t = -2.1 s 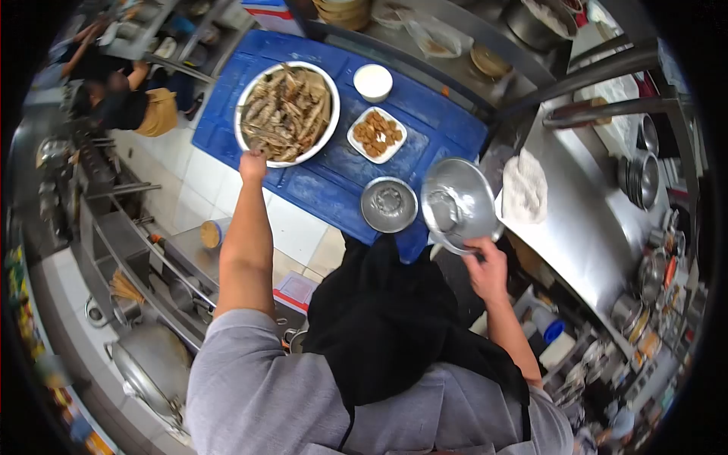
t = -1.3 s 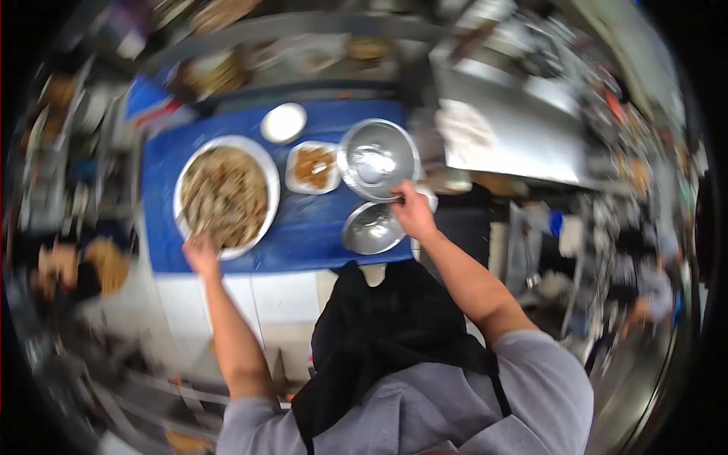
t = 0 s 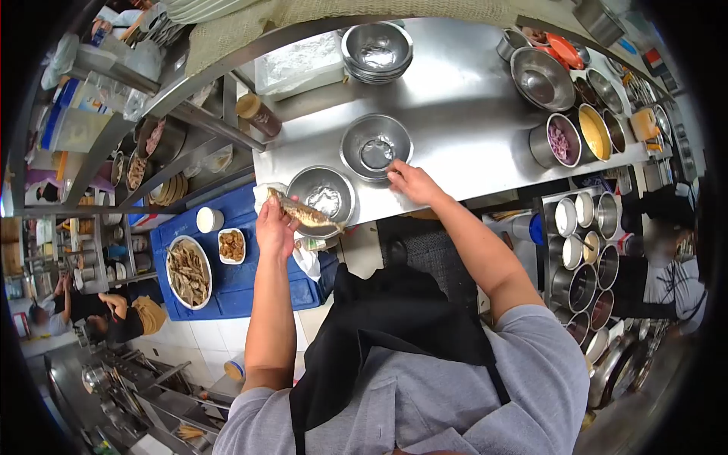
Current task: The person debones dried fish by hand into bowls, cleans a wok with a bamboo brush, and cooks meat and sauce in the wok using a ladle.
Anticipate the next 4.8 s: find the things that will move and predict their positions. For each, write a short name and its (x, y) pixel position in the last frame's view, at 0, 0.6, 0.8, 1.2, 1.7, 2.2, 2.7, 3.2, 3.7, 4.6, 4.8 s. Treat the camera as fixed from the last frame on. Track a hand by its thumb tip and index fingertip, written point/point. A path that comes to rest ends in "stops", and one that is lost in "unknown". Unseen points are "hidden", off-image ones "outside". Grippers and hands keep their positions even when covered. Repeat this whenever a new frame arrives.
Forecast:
dried fish: (300, 210) (307, 186) (279, 191) (278, 201) (287, 182) (294, 186) (288, 190) (283, 192) (262, 190) (294, 189) (299, 169)
left hand: (272, 197)/(281, 198) (299, 192)/(304, 186) (283, 195)/(278, 176) (271, 196)/(274, 188) (289, 182)/(289, 171) (296, 185)/(296, 176) (289, 190)/(290, 181) (275, 183)/(281, 182) (252, 185)/(257, 182) (308, 177)/(309, 170) (311, 178)/(313, 170)
right hand: (393, 175)/(395, 170) (309, 194)/(306, 178) (284, 192)/(274, 178) (337, 209)/(340, 192) (305, 197)/(309, 184) (312, 193)/(317, 186) (300, 200)/(306, 192) (315, 182)/(315, 177) (348, 157)/(346, 149) (316, 172)/(314, 163) (313, 176)/(312, 165)

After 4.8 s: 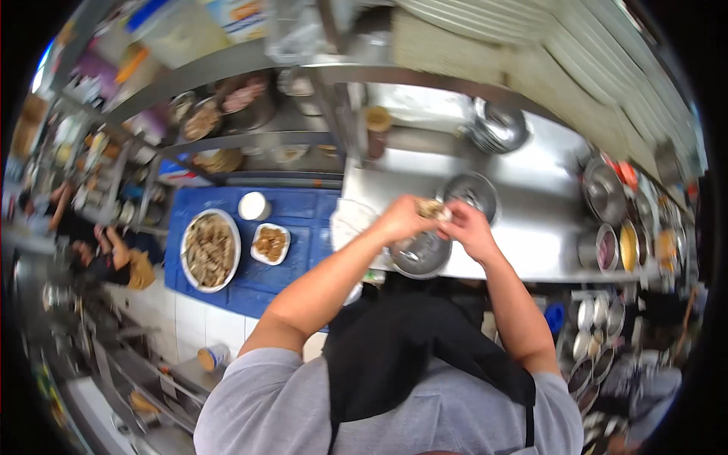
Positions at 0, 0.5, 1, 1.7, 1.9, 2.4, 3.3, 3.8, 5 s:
dried fish: (428, 210) (429, 216) (422, 227) (415, 253) (419, 248) (424, 222) (409, 246) (412, 240) (409, 229)
left hand: (440, 224)/(438, 216) (439, 231)/(425, 222) (420, 242)/(406, 237) (437, 247)/(430, 241) (438, 243)/(433, 236) (425, 239)/(413, 228) (405, 226)/(410, 213) (414, 224)/(414, 221) (410, 203)/(407, 210)
right hand: (442, 223)/(442, 212) (438, 226)/(442, 223) (443, 235)/(441, 227) (439, 243)/(437, 237) (441, 240)/(443, 236) (453, 237)/(452, 230) (420, 247)/(420, 232) (421, 242)/(424, 227) (451, 220)/(444, 225)

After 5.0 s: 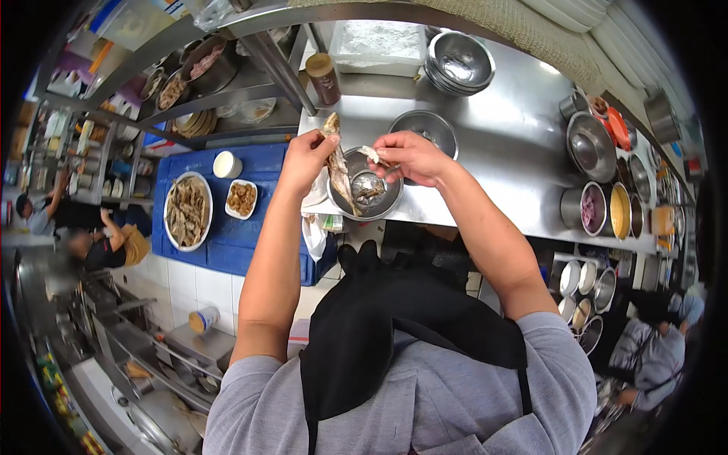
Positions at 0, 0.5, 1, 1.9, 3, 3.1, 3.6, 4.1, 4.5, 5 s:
dried fish: (338, 165) (331, 187) (326, 179) (324, 169) (308, 162) (302, 162) (305, 152) (311, 146) (301, 148) (289, 153)
left hand: (335, 137)/(336, 146) (349, 164)/(353, 159) (335, 153)/(338, 148) (310, 143)/(315, 140) (294, 142)/(303, 133) (284, 142)/(293, 133) (316, 153)/(308, 135) (323, 154)/(317, 135) (289, 143)/(290, 129) (277, 152)/(281, 133)
right hand: (378, 151)/(371, 158) (363, 162)/(356, 158) (365, 163)/(359, 155) (359, 148)/(364, 139) (360, 158)/(367, 158) (366, 170)/(374, 166) (323, 169)/(325, 160) (328, 166)/(334, 164) (341, 154)/(343, 149) (363, 165)/(365, 158)

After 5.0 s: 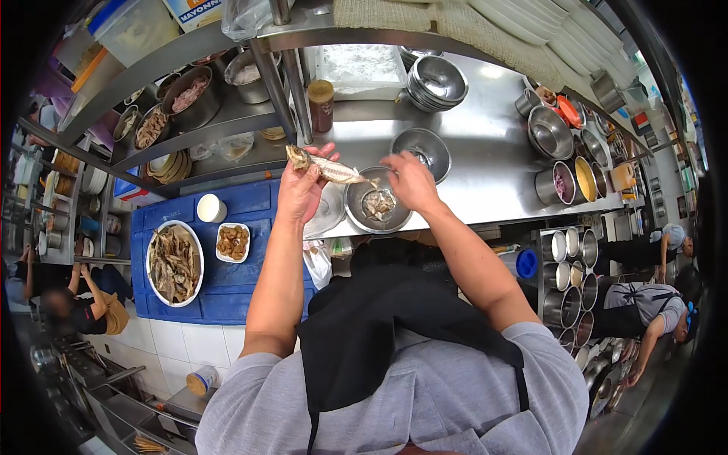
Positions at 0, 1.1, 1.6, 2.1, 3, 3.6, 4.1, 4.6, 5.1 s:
dried fish: (329, 169) (333, 164) (340, 168) (358, 156) (357, 157) (357, 156) (357, 155) (326, 167) (369, 180)
left hand: (317, 168)/(317, 150) (321, 167)/(314, 147) (332, 159)/(327, 156) (357, 153)/(350, 145) (369, 156)/(358, 149) (367, 154)/(359, 148) (359, 151)/(351, 143) (322, 162)/(322, 160) (393, 170)/(389, 162)
right hand: (388, 177)/(388, 171) (393, 165)/(392, 166) (361, 192)/(363, 171) (385, 172)/(385, 156) (383, 173)/(387, 162) (384, 169)/(387, 162) (388, 162)/(387, 158) (437, 148)/(435, 145) (410, 170)/(409, 157)

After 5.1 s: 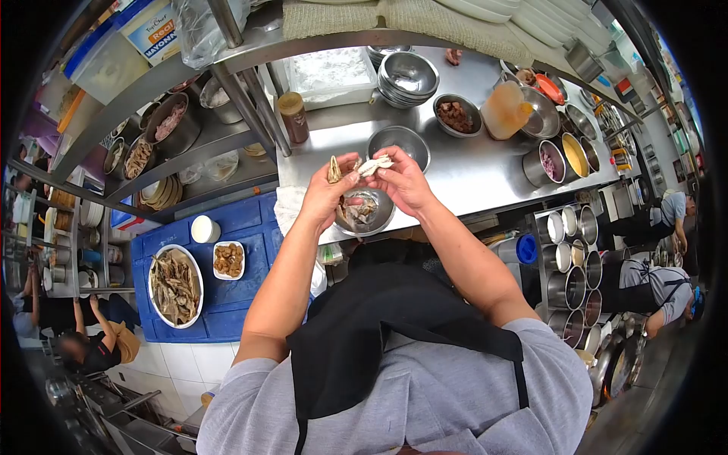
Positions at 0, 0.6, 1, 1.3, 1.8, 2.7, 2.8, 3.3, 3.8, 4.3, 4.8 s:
dried fish: (338, 184) (347, 182) (326, 180) (334, 174) (325, 174) (358, 228) (357, 213) (349, 124) (340, 152) (338, 158) (334, 172)
steel mixing bowl: (399, 152) (399, 152) (399, 152) (399, 152) (399, 152) (443, 190) (435, 198) (367, 187) (357, 189) stops
steel mixing bowl: (362, 205) (362, 205) (362, 205) (362, 205) (362, 205) (362, 187) (362, 172) (359, 131) (351, 127) stops
left hand: (359, 171)/(357, 164) (357, 185)/(350, 178) (343, 188)/(343, 179) (352, 182)/(347, 175) (344, 185)/(342, 180) (362, 241)/(365, 226) (364, 224)/(367, 211) (364, 128)/(357, 124) (330, 143)/(333, 140) (341, 151)/(330, 151) (334, 169)/(327, 159)
right hand: (380, 169)/(377, 156) (362, 182)/(363, 176) (372, 195)/(365, 175) (356, 187)/(356, 173) (377, 175)/(371, 160) (442, 224)/(441, 217) (434, 235)/(432, 227) (370, 220)/(368, 207) (356, 170)/(357, 155) (359, 162)/(362, 159) (364, 154)/(365, 152)

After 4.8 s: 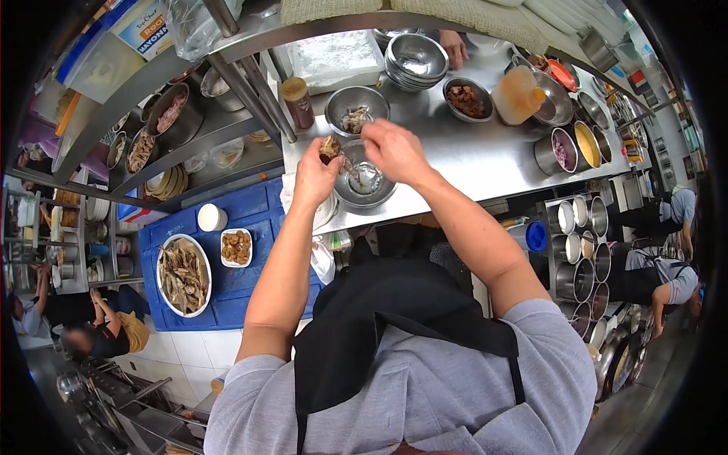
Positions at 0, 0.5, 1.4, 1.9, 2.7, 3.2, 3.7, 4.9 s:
dried fish: (340, 160) (337, 160) (336, 147) (342, 147) (331, 150) (340, 162) (354, 144) (347, 141)
left hand: (340, 157)/(332, 147) (331, 157)/(326, 144) (338, 151)/(332, 137) (344, 156)/(338, 140) (319, 149)/(314, 144) (338, 158)/(330, 152) (368, 129)/(362, 122) (355, 130)/(351, 127)
right hand: (371, 142)/(372, 140) (376, 163)/(378, 158) (350, 148)/(357, 138) (360, 139)/(360, 143) (390, 122)/(380, 120) (378, 132)/(368, 120) (372, 132)/(370, 128) (360, 130)/(361, 125)

